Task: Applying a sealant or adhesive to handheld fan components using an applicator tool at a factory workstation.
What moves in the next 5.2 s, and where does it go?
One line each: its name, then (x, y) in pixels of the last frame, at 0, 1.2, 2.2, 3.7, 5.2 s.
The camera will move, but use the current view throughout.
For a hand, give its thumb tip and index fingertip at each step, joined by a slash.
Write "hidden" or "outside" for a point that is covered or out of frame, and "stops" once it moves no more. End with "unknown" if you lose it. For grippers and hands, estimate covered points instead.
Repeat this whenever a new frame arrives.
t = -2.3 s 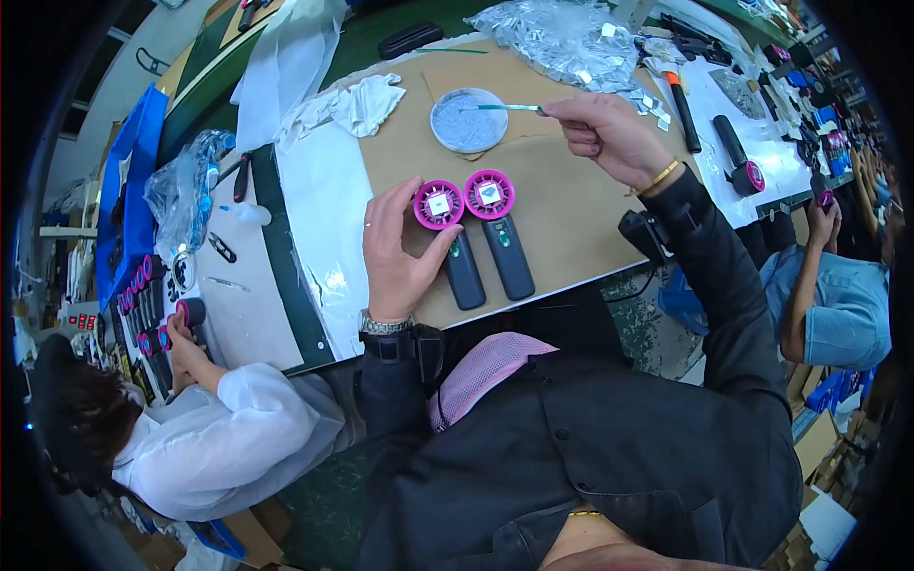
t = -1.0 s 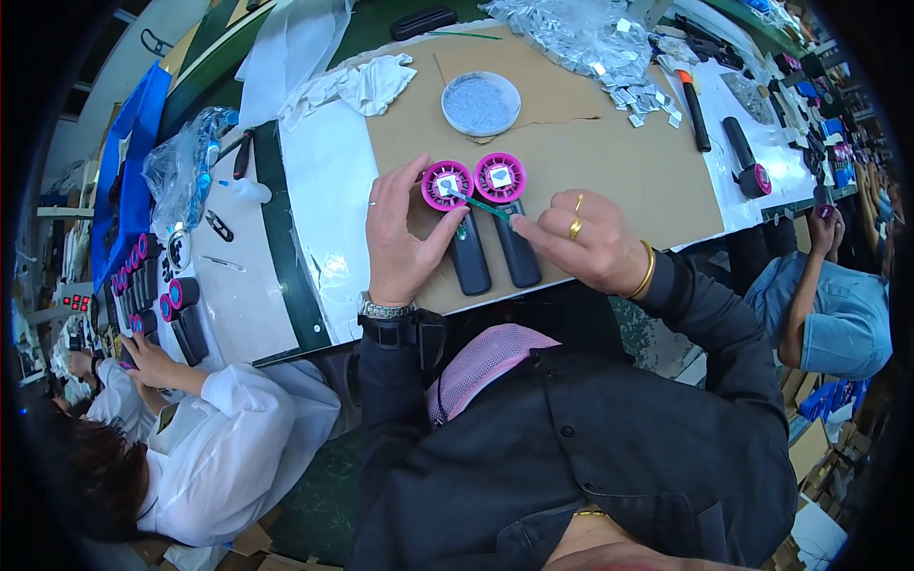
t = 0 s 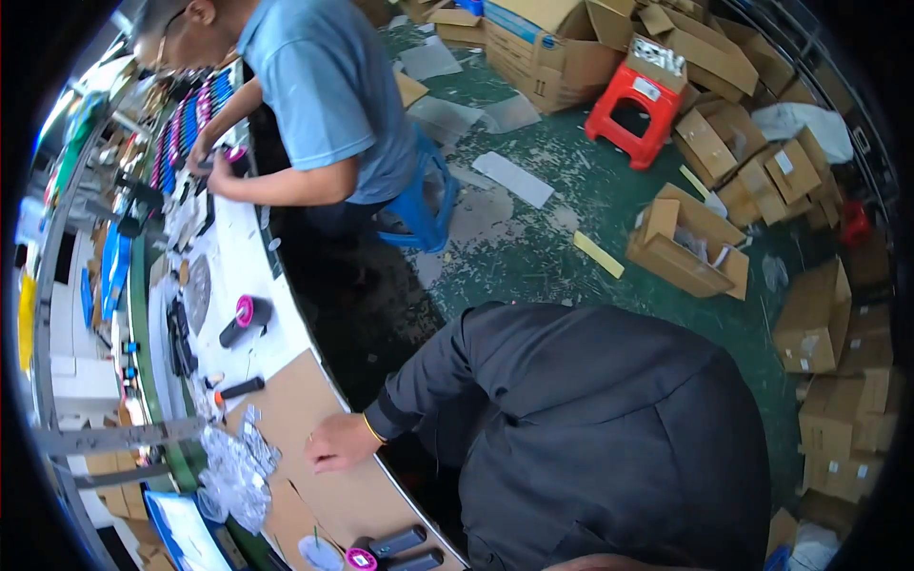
left hand: outside outside (391, 525)/(400, 551) (403, 557)/(419, 561) (226, 381)/(228, 392)
right hand: (321, 476)/(329, 464) (331, 474)/(342, 463) (326, 464)/(338, 453) (339, 478)/(350, 460) (313, 361)/(328, 352)

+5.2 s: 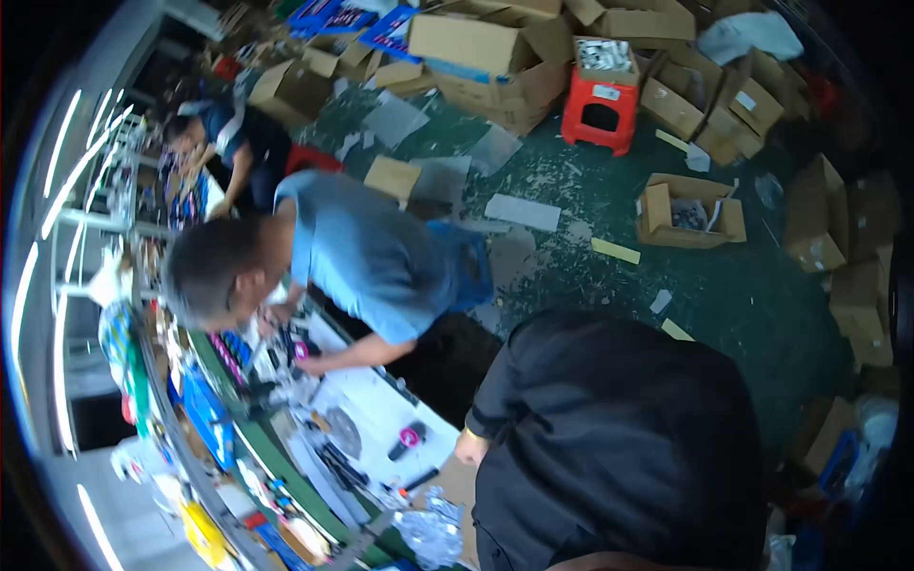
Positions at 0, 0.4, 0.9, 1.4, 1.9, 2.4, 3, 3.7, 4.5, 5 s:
small cardboard box of white fan parts: (606, 57) (606, 57) (606, 57) (606, 57) (606, 57) (606, 57) (609, 56) (623, 59) outside (645, 1)
left hand: (438, 485)/(439, 489) (434, 368)/(431, 376) (487, 183)/(476, 189) (540, 92)/(532, 94) (569, 80)/(566, 83) (547, 86)/(545, 91) (551, 53)/(550, 56) (598, 88)/(596, 95) (617, 11)/(616, 11) (631, 16)/(633, 19)
right hand: (468, 442)/(473, 431) (584, 251)/(588, 250) (660, 321)/(665, 320) (628, 120)/(627, 129) (627, 99)/(629, 116) (596, 104)/(598, 117) (623, 106)/(633, 109) (650, 104)/(655, 106) (657, 19)/(656, 18) (674, 27)/(672, 27)

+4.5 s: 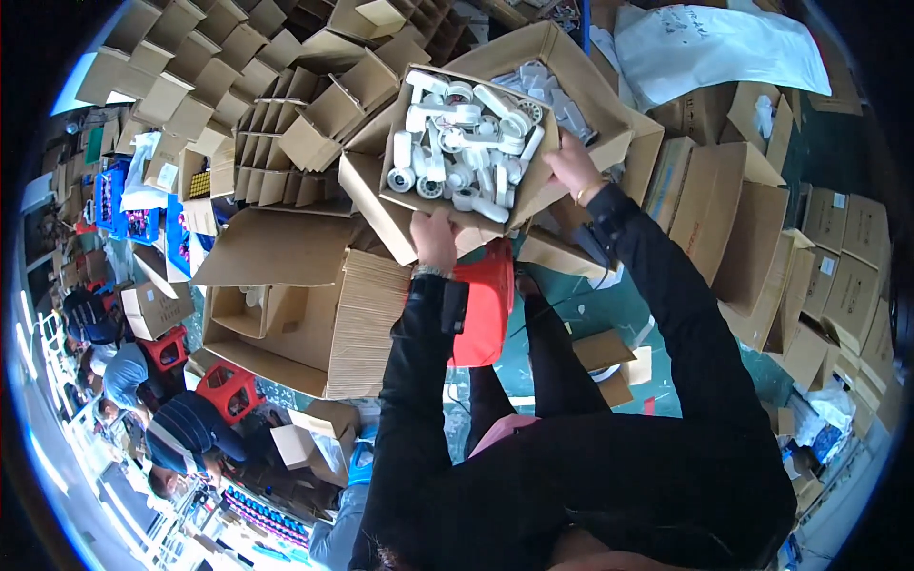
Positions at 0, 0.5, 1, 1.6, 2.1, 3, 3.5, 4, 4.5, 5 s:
small cardboard box of white fan parts: (468, 147) (512, 136) (513, 129) (507, 137) (507, 137) (507, 137) (507, 137) hidden hidden hidden
red plastic stool: (478, 307) (478, 307) (478, 307) (471, 309) (483, 317) (385, 441) (302, 445) (250, 408) (248, 379) (264, 366)
left hand: (448, 212)/(445, 214) (483, 187)/(486, 193) (471, 154)/(469, 159) (480, 348)/(488, 355) (465, 344)/(482, 344) (364, 477)/(372, 473) (299, 484)/(304, 476) (251, 448)/(256, 441) (242, 413)/(253, 415) (274, 411)/(279, 411)
right hand: (545, 153)/(542, 131) (585, 158)/(579, 148) (555, 151)/(553, 145) (509, 285)/(507, 268) (485, 295)/(488, 270) (376, 422)/(387, 408) (273, 441)/(277, 413) (222, 410)/(229, 397) (223, 377)/(228, 366) (241, 378)/(236, 368)

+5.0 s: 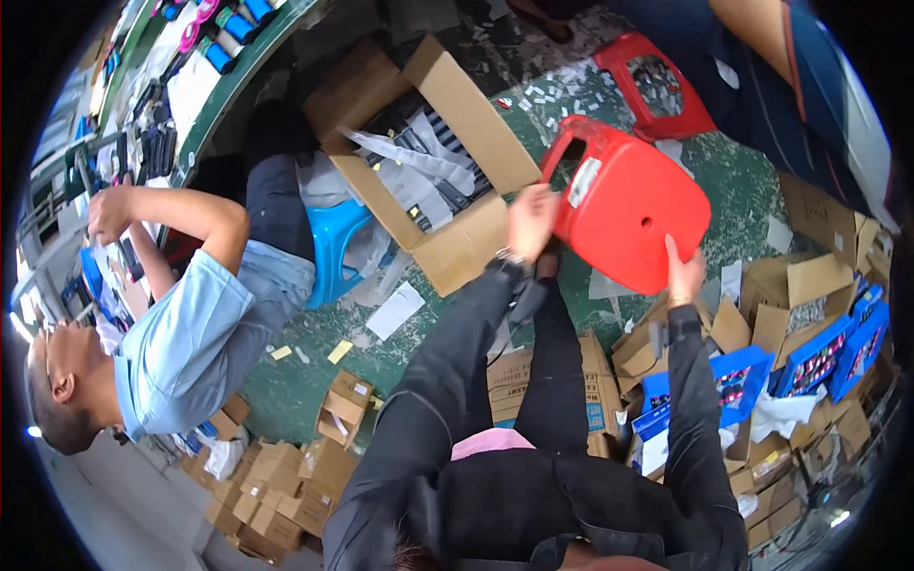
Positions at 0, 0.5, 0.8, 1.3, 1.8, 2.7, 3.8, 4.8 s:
red plastic stool: (628, 207) (652, 194) (652, 194) (652, 194) hidden hidden hidden hidden
open cardboard box of black fan parts: (421, 164) (418, 158) (426, 163) (432, 215) (573, 246) (645, 240) (647, 206) (450, 132)
left hand: (555, 198)/(547, 189) (401, 217)/(397, 231) (398, 218)/(395, 226) (354, 288)/(353, 289) (434, 314)/(429, 310) (538, 306)/(518, 304) (339, 377)/(336, 373) (346, 291)/(325, 266)
right hand: (668, 238)/(686, 231) (488, 126)/(506, 116) (475, 133)/(494, 136) (577, 234)/(582, 221) (758, 354)/(760, 347) (674, 378)/(715, 366) (694, 309)/(708, 294) (543, 269)/(561, 249)

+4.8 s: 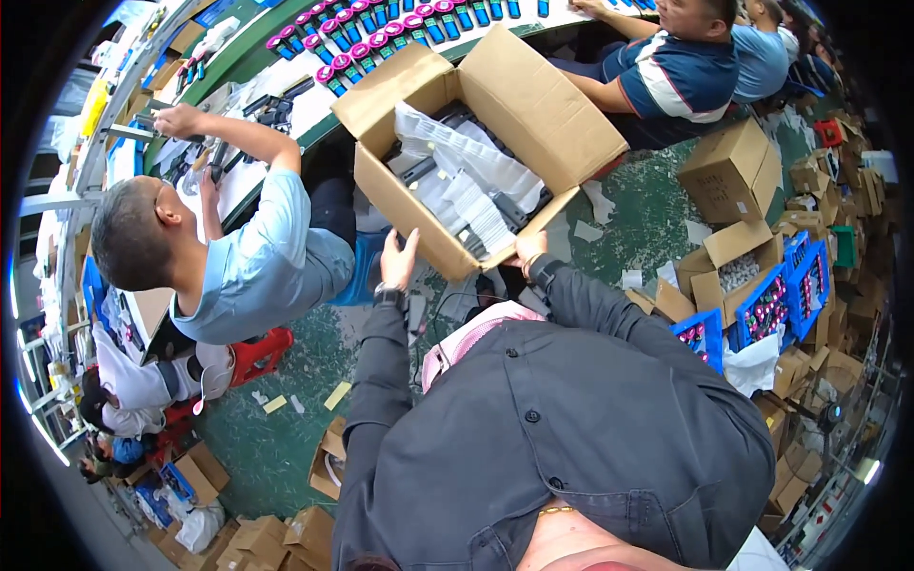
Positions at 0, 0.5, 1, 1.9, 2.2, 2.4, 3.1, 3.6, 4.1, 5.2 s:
open cardboard box of black fan parts: (468, 164) (491, 191) (491, 183) (449, 168) (439, 166) (433, 168) (423, 173) stops
white foam packing sheets: (461, 174) (461, 174) (461, 174) (461, 174) (461, 174) (461, 174) (461, 174) (412, 167) (410, 169) (432, 152)
left hand: (418, 230)/(399, 224) (399, 158)/(374, 140) (396, 153)/(389, 153) (369, 149)/(341, 145) (393, 201)/(360, 196) (399, 236)/(373, 233) (400, 398)/(401, 397) (467, 472)/(471, 467) (427, 466)/(427, 462) (396, 309)/(388, 303)
right hand: (522, 236)/(531, 226) (544, 268)/(549, 252) (527, 267)/(527, 255) (475, 248)/(475, 244) (452, 242)/(451, 247) (469, 237)/(476, 228) (434, 201)/(431, 193) (433, 203)/(441, 192) (451, 177)/(461, 172) (448, 127)/(460, 128)

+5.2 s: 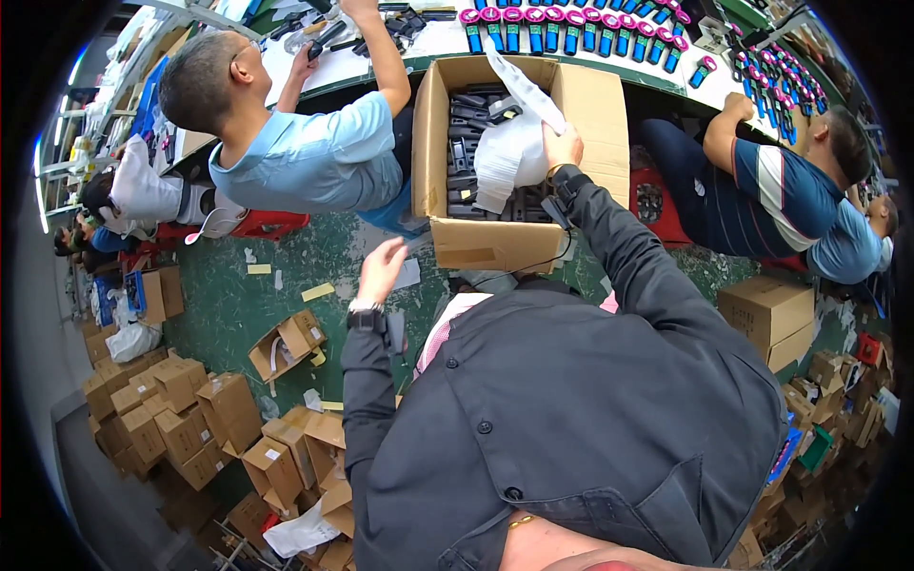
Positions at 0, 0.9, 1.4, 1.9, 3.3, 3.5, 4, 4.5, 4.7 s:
white foam packing sheets: (514, 136) (519, 172) (342, 341) (268, 426) (238, 431) (241, 459) (204, 462) (192, 431) (190, 434)
left hand: (403, 252)/(399, 242) (472, 194)/(475, 185) (378, 269)/(356, 264) (280, 357)/(276, 358) (251, 401)/(260, 403) (268, 430)/(268, 436) (229, 427)/(219, 429) (213, 401)/(206, 402) (215, 407)/(210, 406)
right hand: (542, 121)/(553, 128) (484, 218)/(480, 223) (375, 245)/(364, 279) (288, 356)/(301, 363) (257, 389)/(257, 388) (270, 414)/(267, 413) (235, 422)/(231, 418) (225, 394)/(223, 387) (222, 399)/(221, 395)

